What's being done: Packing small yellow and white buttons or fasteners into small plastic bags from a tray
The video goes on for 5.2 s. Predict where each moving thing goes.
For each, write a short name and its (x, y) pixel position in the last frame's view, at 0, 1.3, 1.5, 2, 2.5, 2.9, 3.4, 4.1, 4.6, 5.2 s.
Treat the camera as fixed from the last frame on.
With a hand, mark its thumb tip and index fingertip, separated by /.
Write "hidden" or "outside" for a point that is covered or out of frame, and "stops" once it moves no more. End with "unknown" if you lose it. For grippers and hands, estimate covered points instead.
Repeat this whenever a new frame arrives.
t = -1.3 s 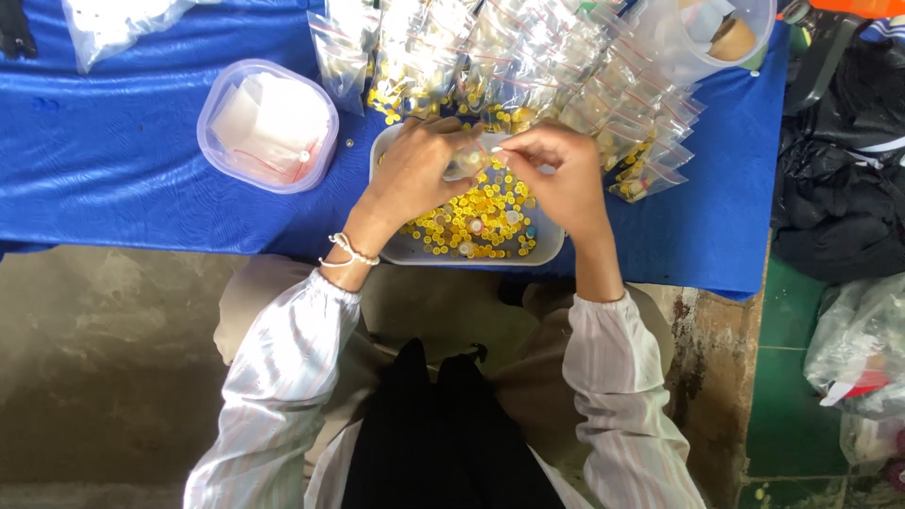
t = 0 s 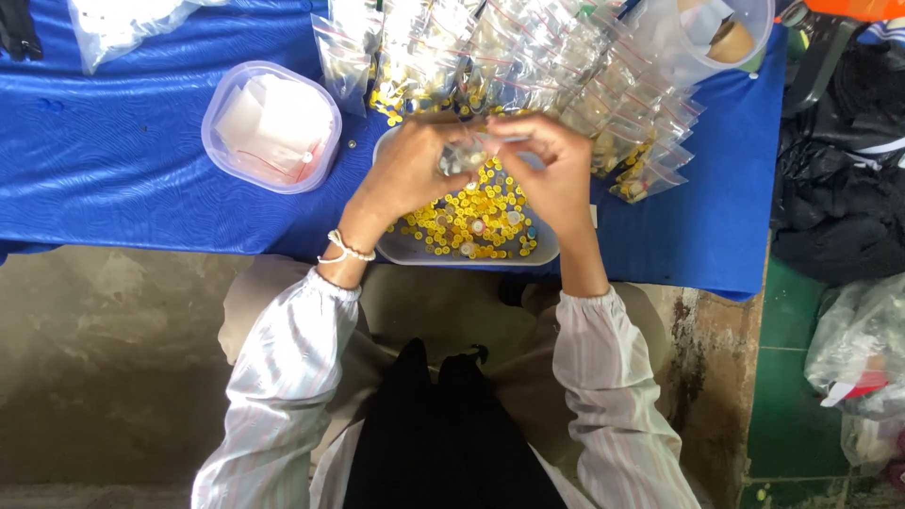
small clear zip bag: (464, 154) (451, 150) (451, 149) (451, 150) (457, 163) (420, 94) (401, 98) (408, 102) stops
left hand: (470, 173)/(481, 142) (459, 170)/(472, 117) (462, 169)/(473, 116) (461, 169)/(473, 115) (467, 184)/(478, 150) (436, 127)/(430, 97) (421, 122)/(405, 50) (428, 129)/(414, 58) stops
right hand: (496, 142)/(487, 128) (471, 179)/(474, 178) (473, 188)/(472, 181) (511, 175)/(509, 167) (473, 153)/(470, 144) (458, 140)/(451, 137) (395, 197)/(388, 197) (396, 210)/(392, 203) (399, 190)/(401, 192) (398, 200)/(396, 197)

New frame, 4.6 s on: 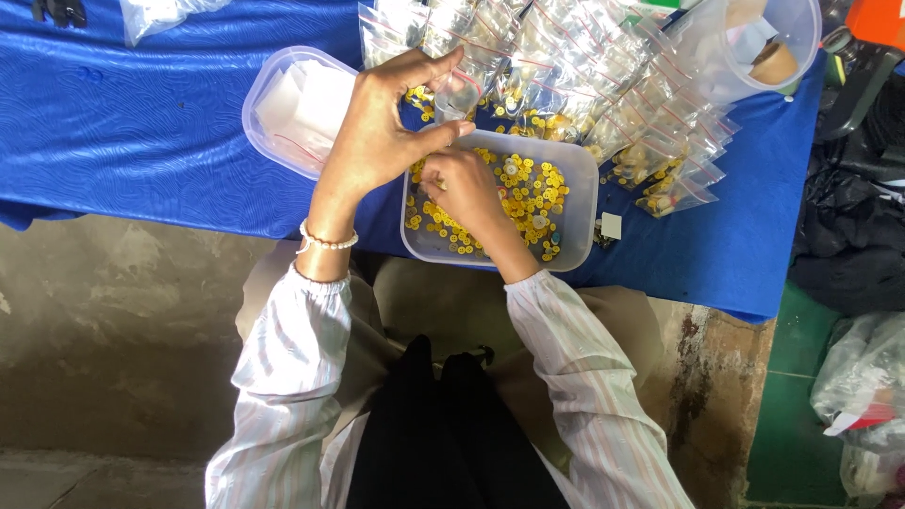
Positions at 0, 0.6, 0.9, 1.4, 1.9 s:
small clear zip bag: (455, 95) (457, 98) (463, 104) (464, 118) (461, 103)
left hand: (473, 123)/(467, 47) (473, 127)/(471, 51) (478, 133)/(478, 63) (480, 142)/(487, 118) (469, 130)/(480, 60)
right hand: (427, 182)/(429, 185) (424, 192)/(422, 190) (416, 196)/(420, 193) (503, 138)/(508, 127) (486, 137)/(484, 141)

